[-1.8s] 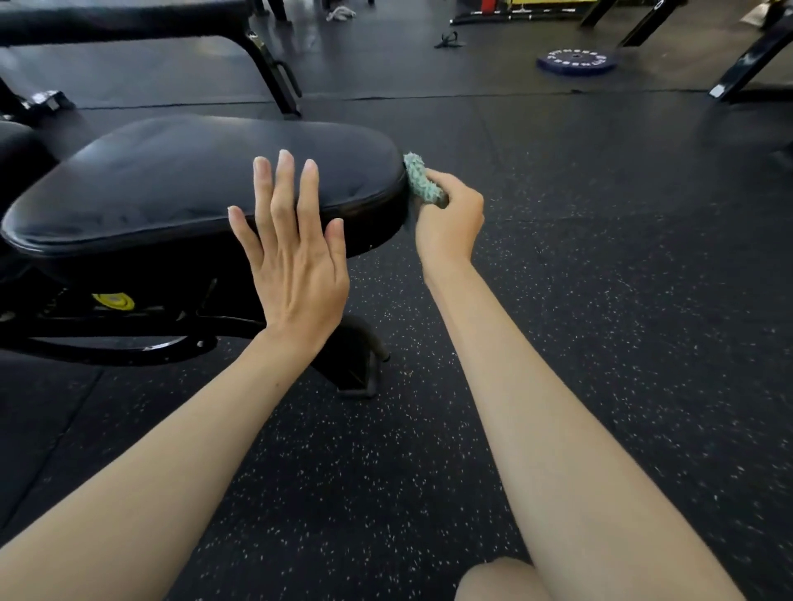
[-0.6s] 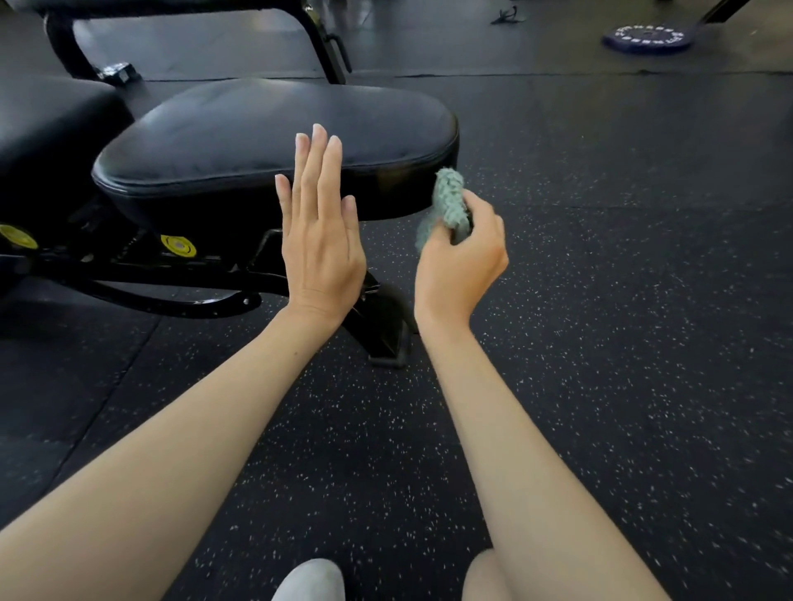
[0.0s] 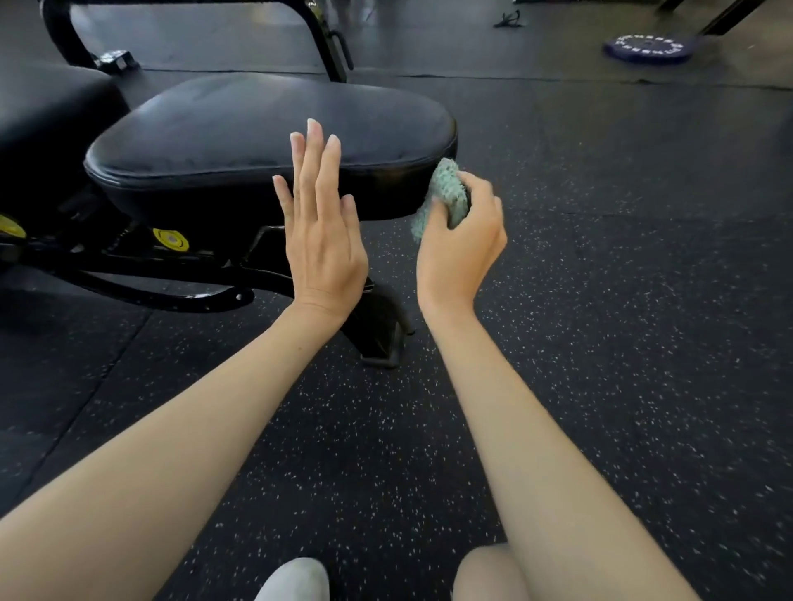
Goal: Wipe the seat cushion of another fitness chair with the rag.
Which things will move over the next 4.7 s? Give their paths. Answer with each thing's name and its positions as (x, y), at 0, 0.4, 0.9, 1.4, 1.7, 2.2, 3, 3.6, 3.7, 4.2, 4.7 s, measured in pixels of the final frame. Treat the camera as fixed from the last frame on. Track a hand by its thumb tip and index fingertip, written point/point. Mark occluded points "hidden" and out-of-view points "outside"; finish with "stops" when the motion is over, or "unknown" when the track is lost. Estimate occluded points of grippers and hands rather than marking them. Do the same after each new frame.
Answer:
green rag: (444, 193) (422, 204) (410, 206) (392, 200) (363, 227) (301, 233) (439, 240) (450, 176) (450, 183) (475, 163) (471, 122)
left hand: (334, 195)/(323, 134) (319, 212)/(308, 154) (293, 234)/(261, 173) (269, 244)/(220, 194) (265, 259)/(217, 192) (259, 277)/(221, 195) (279, 289)/(259, 200) (339, 193)/(360, 123) (383, 161)/(384, 107) (385, 121)/(377, 85) (391, 108)/(374, 90)
right hand: (444, 202)/(461, 173) (426, 237)/(424, 203) (409, 235)/(409, 201) (385, 224)/(395, 188) (358, 249)/(369, 219) (302, 261)/(308, 235) (432, 250)/(450, 235) (445, 188)/(456, 166) (443, 191)/(453, 169) (469, 178)/(461, 143) (471, 133)/(461, 109)

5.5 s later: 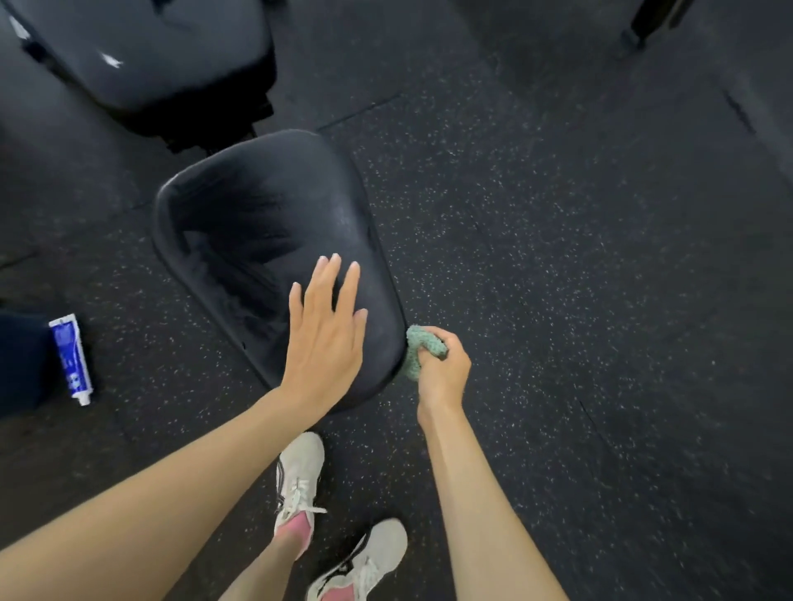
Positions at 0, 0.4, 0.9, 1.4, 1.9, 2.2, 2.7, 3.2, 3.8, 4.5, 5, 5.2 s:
green rag: (421, 346) (409, 270) (449, 276) (417, 263) (396, 285) (405, 314) (405, 310) (401, 398) (396, 385) (424, 312) (395, 278) (387, 264)
left hand: (355, 311)/(347, 269) (350, 270)/(330, 234) (366, 317)/(340, 299) (354, 342)/(334, 322) (361, 357)/(337, 328) (362, 358)/(337, 322) (346, 389)/(322, 363) (347, 389)/(316, 368) (348, 391)/(315, 373) (352, 392)/(316, 377) (392, 282)/(368, 262) (376, 273)/(347, 250)
right hand: (420, 355)/(418, 331) (410, 268)/(408, 246) (449, 265)/(448, 258) (417, 264)/(416, 246) (408, 298)/(394, 275) (415, 321)/(405, 302) (413, 317)/(408, 303) (400, 407)/(400, 399) (392, 387)/(405, 385) (425, 314)/(425, 304) (408, 288)/(390, 277) (399, 271)/(386, 258)

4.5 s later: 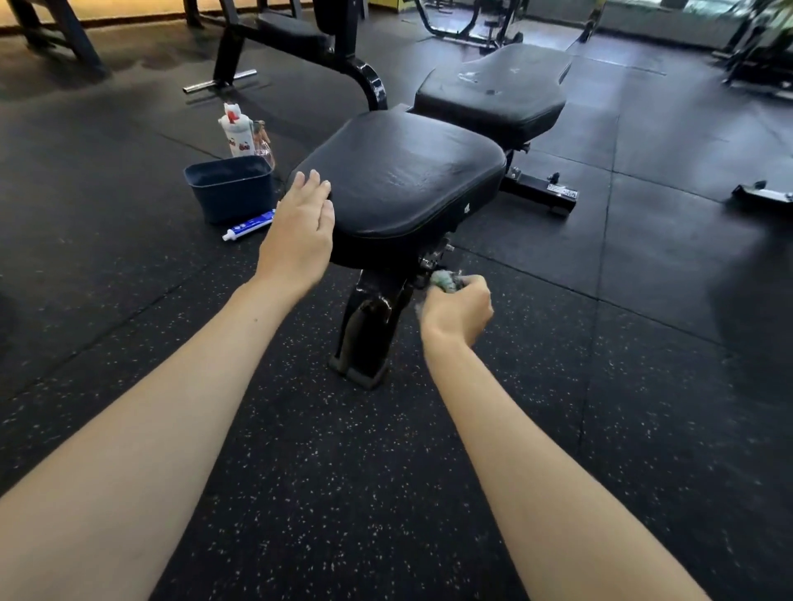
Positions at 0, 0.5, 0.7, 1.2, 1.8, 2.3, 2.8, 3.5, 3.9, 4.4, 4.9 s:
green rag: (444, 284) (452, 224) (458, 215) (507, 212) (498, 191) (454, 254) (484, 200) (498, 184) (509, 189) (510, 185) (514, 159)
left hand: (325, 198)/(325, 175) (446, 189)/(446, 174) (443, 185)/(442, 163) (448, 161)/(447, 135) (466, 177)/(465, 169) (461, 166)/(462, 186) (462, 165)/(452, 184) (476, 177)/(490, 159) (474, 178)/(491, 161) stops
right hand: (443, 287)/(452, 278) (453, 248)/(449, 222) (461, 236)/(462, 211) (514, 233)/(516, 215) (502, 214)/(498, 191) (466, 251)/(448, 235) (491, 222)/(490, 199) (502, 202)/(502, 181) (526, 202)/(517, 179) (522, 206)/(505, 181) (516, 166)/(510, 151)

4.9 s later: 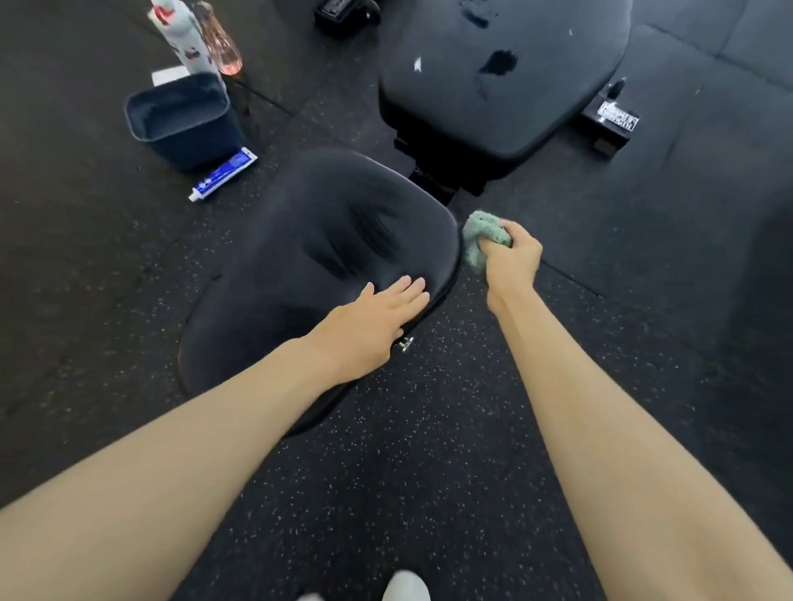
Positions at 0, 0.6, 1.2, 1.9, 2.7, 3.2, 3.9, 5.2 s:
green rag: (483, 237) (445, 193) (363, 144) (399, 169) (434, 189) (472, 244) (428, 392) (392, 353)
left hand: (396, 322)/(428, 286) (363, 209)/(383, 183) (339, 162)/(334, 140) (339, 167)/(311, 144) (391, 210)/(366, 191) (396, 330)/(372, 301) (424, 408)/(386, 406) (393, 344)/(393, 356)
right hand: (483, 247)/(480, 225) (452, 211)/(436, 186) (376, 152)/(352, 139) (419, 169)/(388, 166) (452, 208)/(425, 190) (488, 261)/(466, 237) (434, 388)/(425, 380) (397, 321)/(418, 337)

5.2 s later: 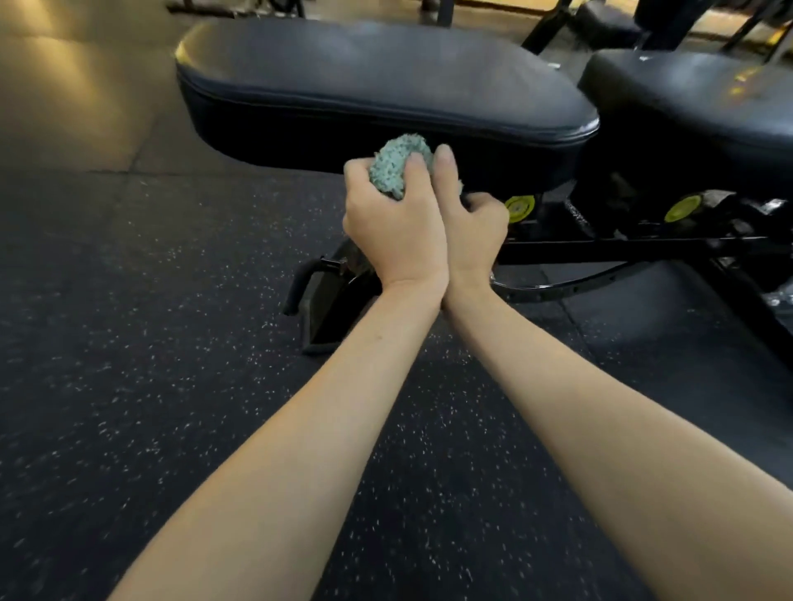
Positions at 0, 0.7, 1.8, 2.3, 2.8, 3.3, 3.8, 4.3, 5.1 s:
green rag: (399, 166) (374, 152) (390, 174) (457, 231) (321, 137) (476, 163) (674, 134) (581, 129) (430, 120)
left hand: (411, 154)/(397, 168) (372, 149)/(357, 146) (381, 179)/(382, 161) (441, 231)/(449, 207) (327, 162)/(301, 127) (476, 195)/(469, 153) (627, 166)/(638, 158) (554, 138)/(540, 174) (395, 120)/(416, 119)
right hand: (438, 151)/(442, 221) (469, 162)/(436, 225) (489, 156)/(438, 222) (512, 172)/(475, 232) (536, 214)/(578, 168) (559, 236)/(573, 166) (594, 223)/(589, 217) (580, 180)/(619, 111) (476, 176)/(487, 85)

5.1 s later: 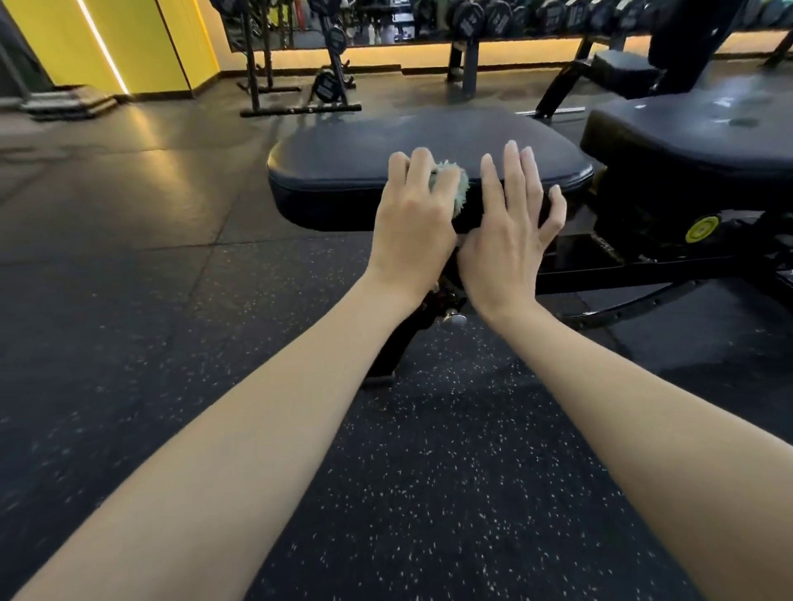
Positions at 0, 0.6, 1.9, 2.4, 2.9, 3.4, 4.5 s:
green rag: (451, 187) (282, 196) (328, 187) (335, 110) (440, 97) (477, 99) (611, 163)
left hand: (424, 190)/(440, 187) (268, 210)/(270, 178) (311, 199)/(338, 174) (325, 112)/(322, 108) (423, 99)/(437, 93) (466, 100)/(469, 102) (576, 164)/(593, 163)
right hand: (491, 224)/(493, 156) (404, 254)/(404, 170) (365, 196)/(370, 138) (495, 138)/(470, 126) (525, 133)/(501, 116) (569, 127)/(570, 126) (659, 167)/(630, 192)

